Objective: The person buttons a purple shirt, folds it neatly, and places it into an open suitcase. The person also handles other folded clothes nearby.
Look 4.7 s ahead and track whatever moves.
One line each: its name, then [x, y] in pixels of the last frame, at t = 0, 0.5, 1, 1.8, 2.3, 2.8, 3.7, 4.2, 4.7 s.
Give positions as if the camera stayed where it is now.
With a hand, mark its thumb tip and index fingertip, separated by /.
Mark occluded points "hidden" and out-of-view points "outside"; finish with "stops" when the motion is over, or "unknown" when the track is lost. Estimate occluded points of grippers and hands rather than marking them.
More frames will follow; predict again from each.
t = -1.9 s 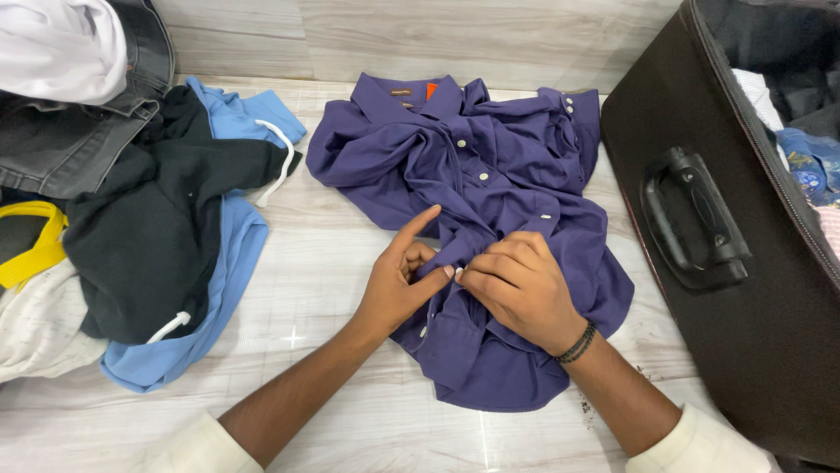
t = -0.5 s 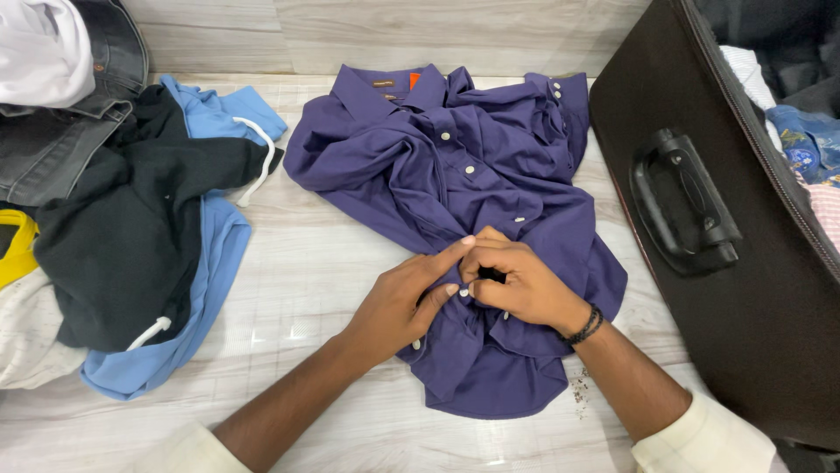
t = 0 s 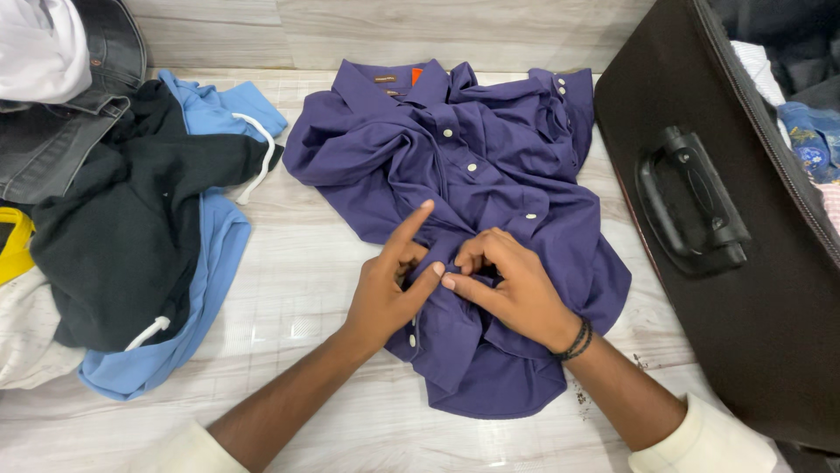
left hand: [439, 272]/[426, 205] [439, 270]/[423, 196] [423, 259]/[386, 183] [420, 248]/[395, 184] [435, 262]/[399, 190] [435, 265]/[407, 195] [441, 263]/[418, 197] [436, 253]/[421, 198] [431, 258]/[421, 214]
right hand: [451, 281]/[466, 263] [472, 271]/[475, 260] [455, 285]/[457, 245] [460, 291]/[448, 283] [450, 279]/[453, 267] [449, 283]/[458, 264] [457, 273]/[459, 253] [457, 273]/[461, 259] [448, 281]/[454, 268]

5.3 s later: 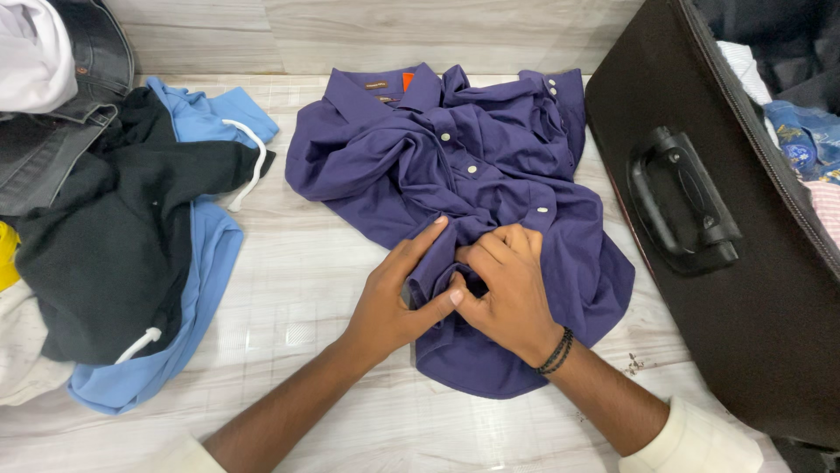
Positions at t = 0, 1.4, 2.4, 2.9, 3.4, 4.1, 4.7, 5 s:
left hand: [457, 296]/[443, 223] [420, 253]/[415, 207] [435, 269]/[424, 215] [437, 273]/[428, 221] [439, 275]/[430, 221] [437, 273]/[428, 219] [439, 272]/[434, 222] [438, 266]/[436, 224]
right hand: [452, 283]/[460, 261] [457, 263]/[468, 245] [450, 291]/[453, 277] [443, 280]/[458, 267] [444, 285]/[457, 268] [443, 287]/[452, 272] [453, 277]/[460, 269] [456, 278]/[464, 268]

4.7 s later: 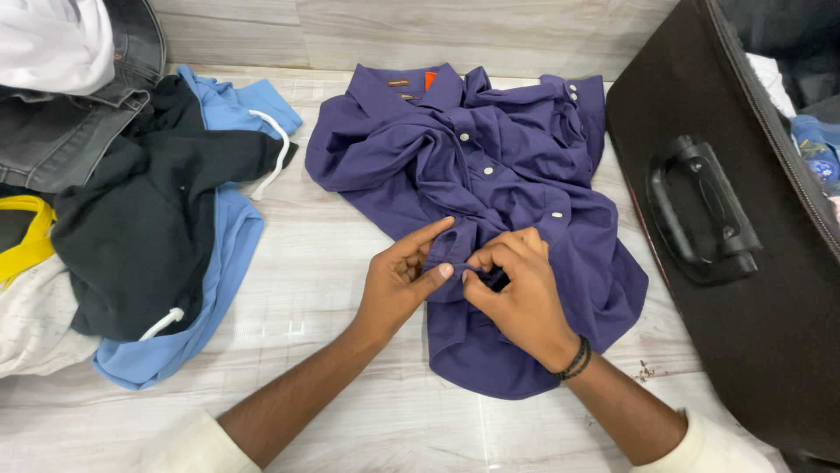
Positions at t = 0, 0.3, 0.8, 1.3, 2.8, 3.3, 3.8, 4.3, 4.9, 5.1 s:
left hand: [453, 271]/[451, 222] [453, 265]/[453, 224] [439, 253]/[442, 243] [452, 265]/[451, 256] [455, 265]/[451, 230] [463, 276]/[457, 229] [463, 281]/[460, 233] [461, 274]/[453, 218] [456, 273]/[440, 217] [449, 267]/[446, 214]
right hand: [467, 277]/[475, 269] [471, 278]/[479, 268] [460, 293]/[457, 280] [459, 289]/[467, 278] [464, 290]/[470, 282] [470, 286]/[473, 283] [471, 287]/[480, 276] [469, 284]/[474, 275] [467, 286]/[474, 276] [459, 277]/[475, 249]

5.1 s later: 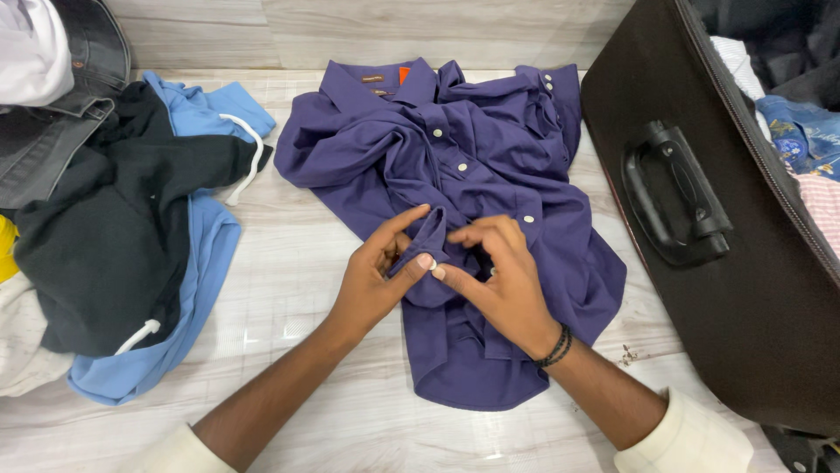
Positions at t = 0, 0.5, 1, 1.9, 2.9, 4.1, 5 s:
purple button-up shirt: [455, 215] [464, 233] [373, 258] [326, 262] [390, 296] outside [417, 291]
left hand: [433, 264]/[428, 212] [89, 250]/[155, 250] [365, 266]/[368, 236] [400, 276]/[408, 234] [292, 313]/[290, 262] unknown
right hand: [443, 273]/[457, 245] [547, 197]/[566, 159] [549, 209]/[545, 175] [545, 255]/[539, 232] [568, 220]/[567, 203] outside [683, 318]/[656, 307]

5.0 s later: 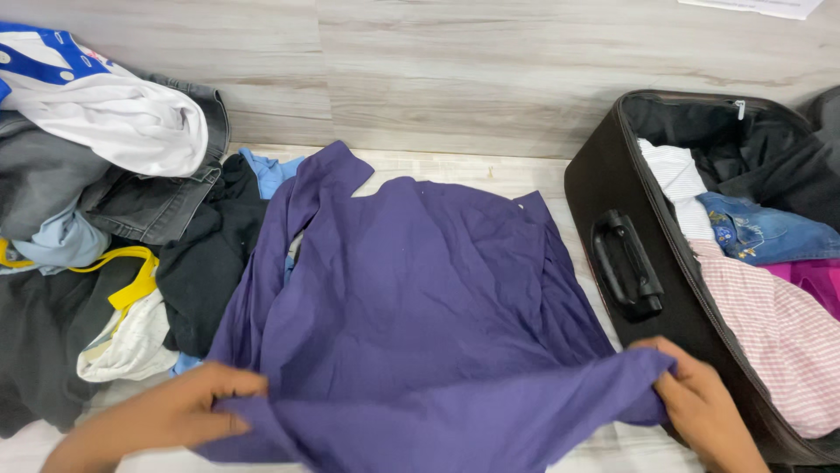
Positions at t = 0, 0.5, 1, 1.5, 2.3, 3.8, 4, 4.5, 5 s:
purple button-up shirt: [427, 328] [424, 277] [415, 280] [422, 281] [441, 304] [459, 310] [455, 310] [462, 331] [463, 318]
left hand: [248, 404]/[260, 388] [382, 233]/[376, 197] [473, 340]/[477, 296] [499, 337]/[498, 293] [265, 272]/[265, 252] [438, 311]/[450, 277] [435, 328]/[443, 292] [355, 402]/[365, 349] [330, 346]/[348, 311]
right hand: [643, 363]/[623, 353] [539, 252]/[550, 243] [545, 212]/[554, 208] [499, 176]/[504, 170] [472, 320]/[464, 280] [467, 338]/[470, 293] [490, 375]/[481, 348] [541, 435]/[542, 358] [591, 363]/[586, 319]

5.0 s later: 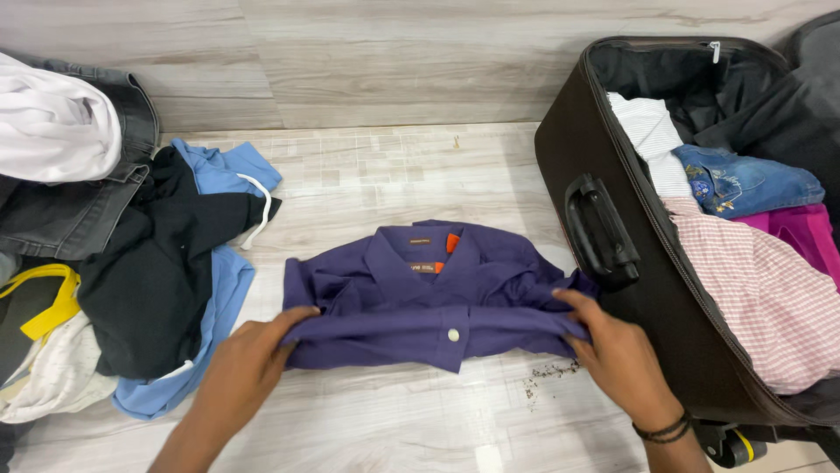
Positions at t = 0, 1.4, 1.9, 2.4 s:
purple button-up shirt: [433, 302] [461, 234] [529, 290] [541, 294]
left hand: [296, 346]/[312, 307] [423, 242]/[433, 213] [470, 310]/[475, 253] [483, 325]/[522, 286]
right hand: [567, 335]/[559, 291] [454, 299]/[506, 220] [504, 350]/[509, 280] [565, 374]/[577, 321]

